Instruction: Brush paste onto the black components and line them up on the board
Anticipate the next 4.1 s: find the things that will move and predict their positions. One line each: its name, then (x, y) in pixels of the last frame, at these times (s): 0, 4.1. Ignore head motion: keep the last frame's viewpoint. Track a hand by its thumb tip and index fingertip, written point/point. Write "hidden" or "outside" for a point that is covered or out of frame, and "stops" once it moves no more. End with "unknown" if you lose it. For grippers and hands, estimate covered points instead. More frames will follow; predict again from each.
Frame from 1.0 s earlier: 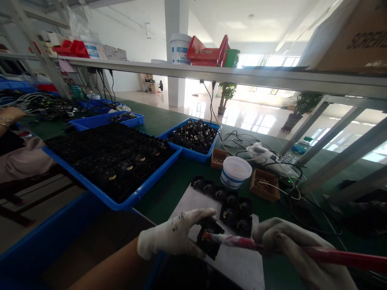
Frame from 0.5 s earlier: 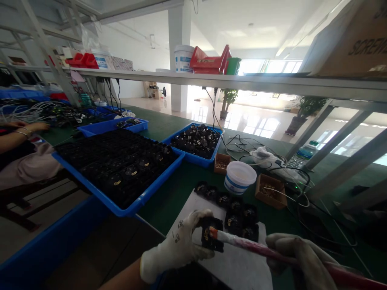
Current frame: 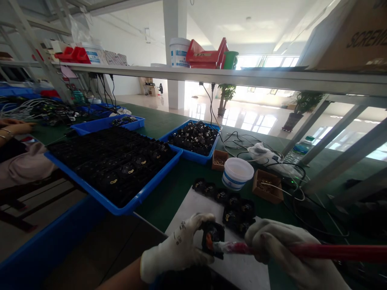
red-handled brush: (296, 251) (268, 175)
black plastic component: (213, 239) (217, 211)
left hand: (209, 265)/(212, 217) (181, 231)/(190, 203)
right hand: (260, 231)/(258, 260) (259, 166)/(254, 171)

